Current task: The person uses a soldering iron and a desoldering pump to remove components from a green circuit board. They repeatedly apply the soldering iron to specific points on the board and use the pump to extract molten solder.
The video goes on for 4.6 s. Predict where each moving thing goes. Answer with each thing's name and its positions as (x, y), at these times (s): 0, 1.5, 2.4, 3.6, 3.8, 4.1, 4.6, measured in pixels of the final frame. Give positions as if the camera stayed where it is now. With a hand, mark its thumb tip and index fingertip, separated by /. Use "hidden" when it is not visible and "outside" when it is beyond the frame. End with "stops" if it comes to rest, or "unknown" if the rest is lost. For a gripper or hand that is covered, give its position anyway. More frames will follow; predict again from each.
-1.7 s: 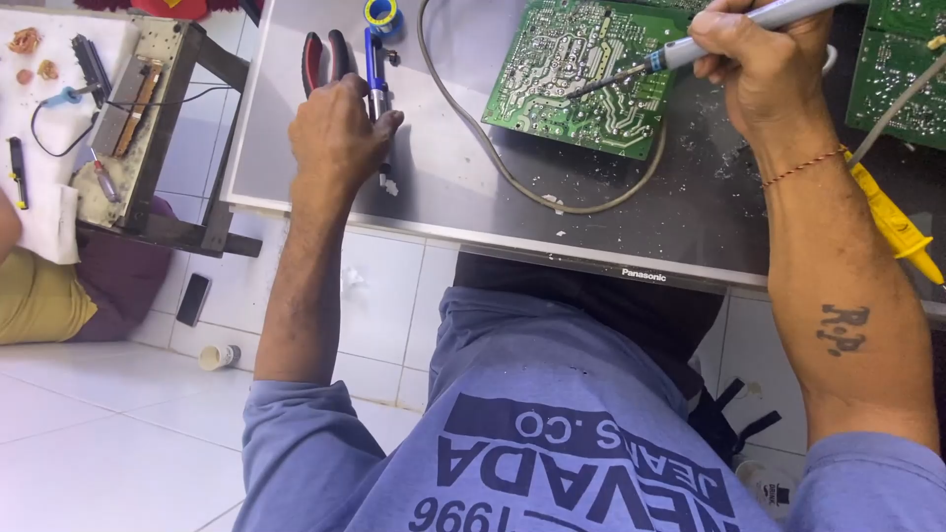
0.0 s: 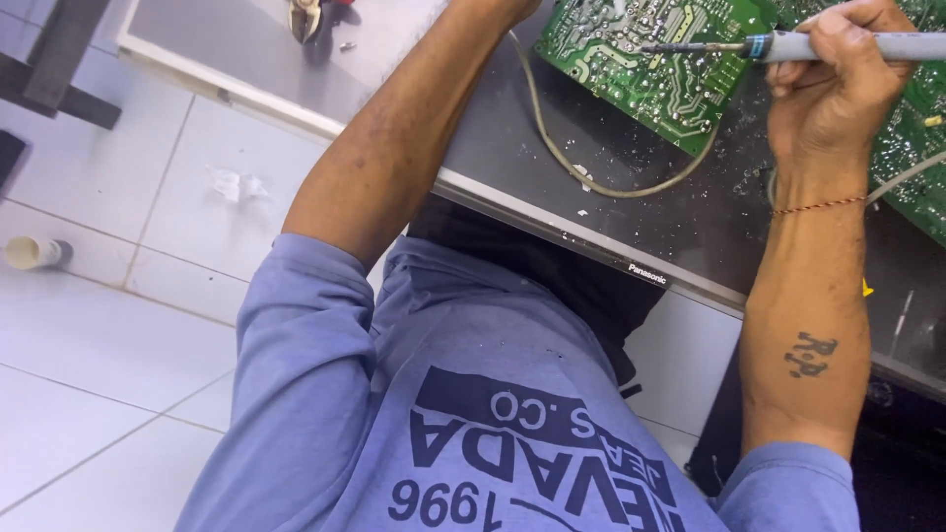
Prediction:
grey soldering iron: (798, 47) (810, 100) (828, 85) (820, 87) stops
right hand: (823, 31)/(824, 40) (853, 80)/(831, 84) (830, 70)/(827, 76) (798, 71)/(795, 74) stops

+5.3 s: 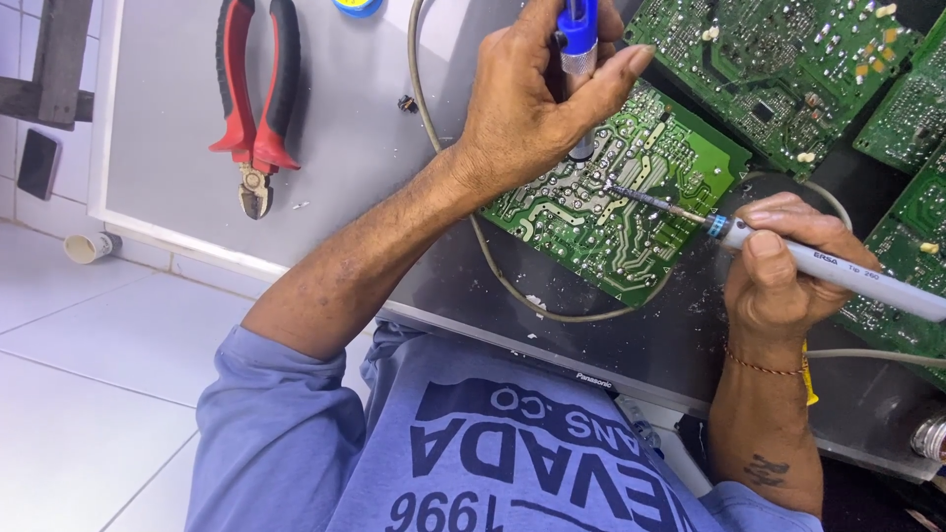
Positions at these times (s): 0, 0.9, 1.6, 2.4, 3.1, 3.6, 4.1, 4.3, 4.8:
grey soldering iron: (776, 247) (776, 251) (780, 252) (784, 260) (788, 263) stops
left hand: (640, 62)/(614, 32) (642, 59)/(614, 35) (642, 63)/(616, 36) (640, 65)/(612, 52) (639, 72)/(611, 56) stops

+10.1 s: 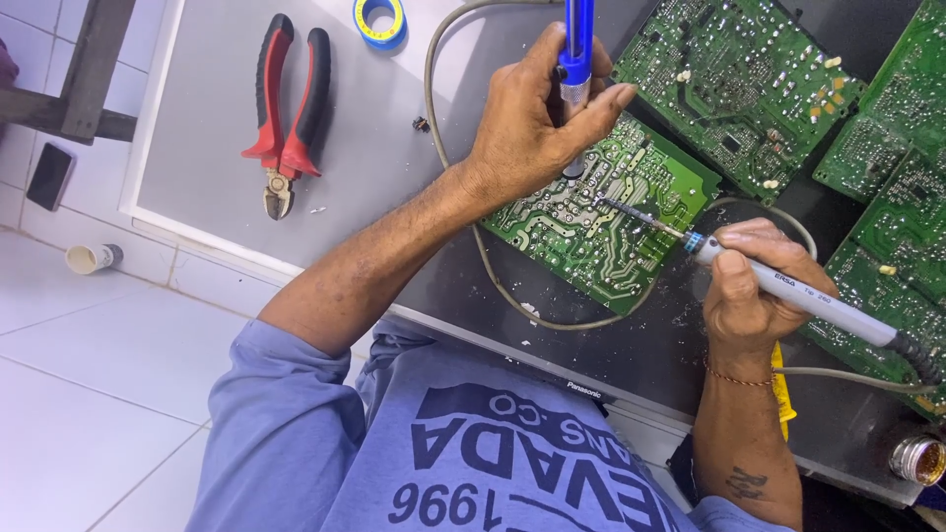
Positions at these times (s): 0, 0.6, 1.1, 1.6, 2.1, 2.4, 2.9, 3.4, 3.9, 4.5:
grey soldering iron: (758, 273) (758, 272) (757, 271) (756, 271) (758, 274) (757, 271) (738, 266) (731, 279) (725, 288) (722, 291)
right hand: (729, 253)/(731, 244) (728, 249)/(731, 240) (725, 249)/(728, 241) (725, 250)/(727, 241) (728, 252)/(730, 241) (728, 252)/(732, 241) (707, 248)/(711, 237) (697, 253)/(705, 244) (686, 262)/(696, 253) (686, 264)/(692, 256)

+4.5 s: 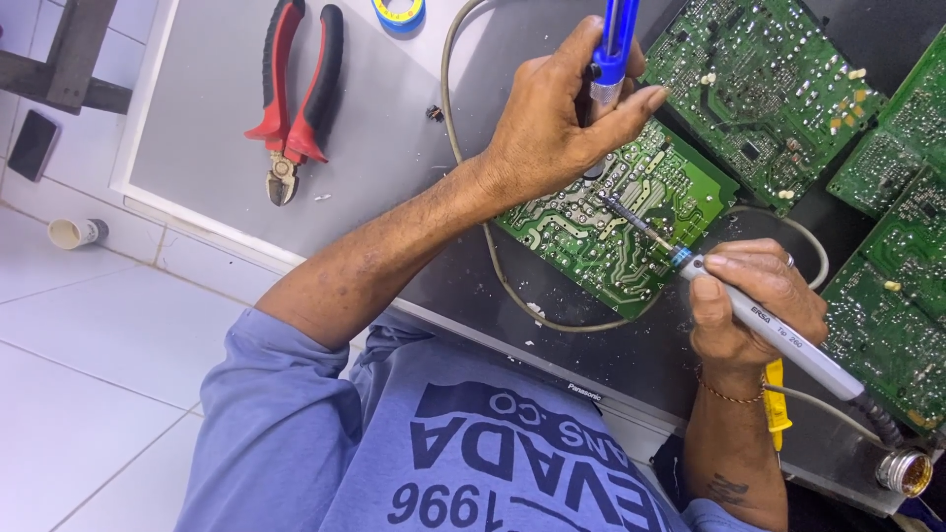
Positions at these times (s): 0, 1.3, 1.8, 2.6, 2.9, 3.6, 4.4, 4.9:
grey soldering iron: (739, 303) (770, 297) (765, 296) (763, 294) (763, 295) (764, 297) (754, 291) (747, 290)
right hand: (704, 274)/(710, 266) (740, 270)/(747, 264) (736, 271)/(742, 263) (732, 270)/(737, 261) (731, 268)/(736, 260) (734, 269)/(739, 261) (724, 267)/(732, 254) (714, 263)/(723, 252)

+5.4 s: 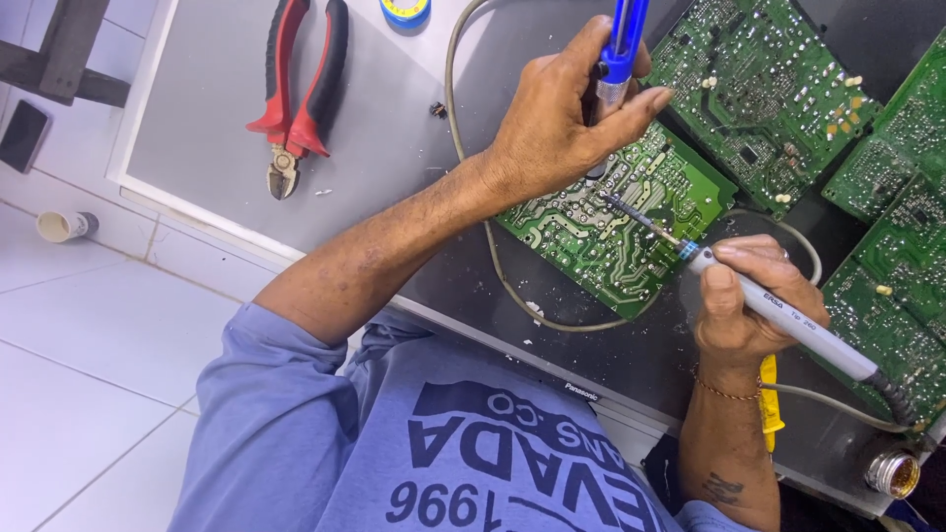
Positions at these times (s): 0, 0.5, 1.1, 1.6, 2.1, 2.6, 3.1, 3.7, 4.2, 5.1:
grey soldering iron: (746, 291) (808, 300) (907, 343) (860, 480) (872, 513) (904, 525) outside outside (926, 518) (906, 491)
blue and silver desoldering pump: (616, 69) (620, 72) (625, 83) (623, 65) (626, 70) (740, 142) (817, 390) (817, 299) (734, 347) (775, 303)
left hand: (666, 103)/(645, 68) (675, 100)/(645, 80) (682, 96)/(653, 79) (677, 84)/(645, 70) (673, 83)/(642, 65) (762, 207)/(732, 193) (767, 405)/(813, 393) (802, 332)/(814, 308) (703, 345)/(709, 338) (738, 324)/(742, 316)
right hand: (716, 266)/(725, 256) (780, 269)/(779, 270) (937, 352)/(940, 350) (856, 462)/(862, 457) (886, 514)/(875, 504) outside/(914, 526) outside outside outside/(929, 525) (933, 518)/(915, 491)

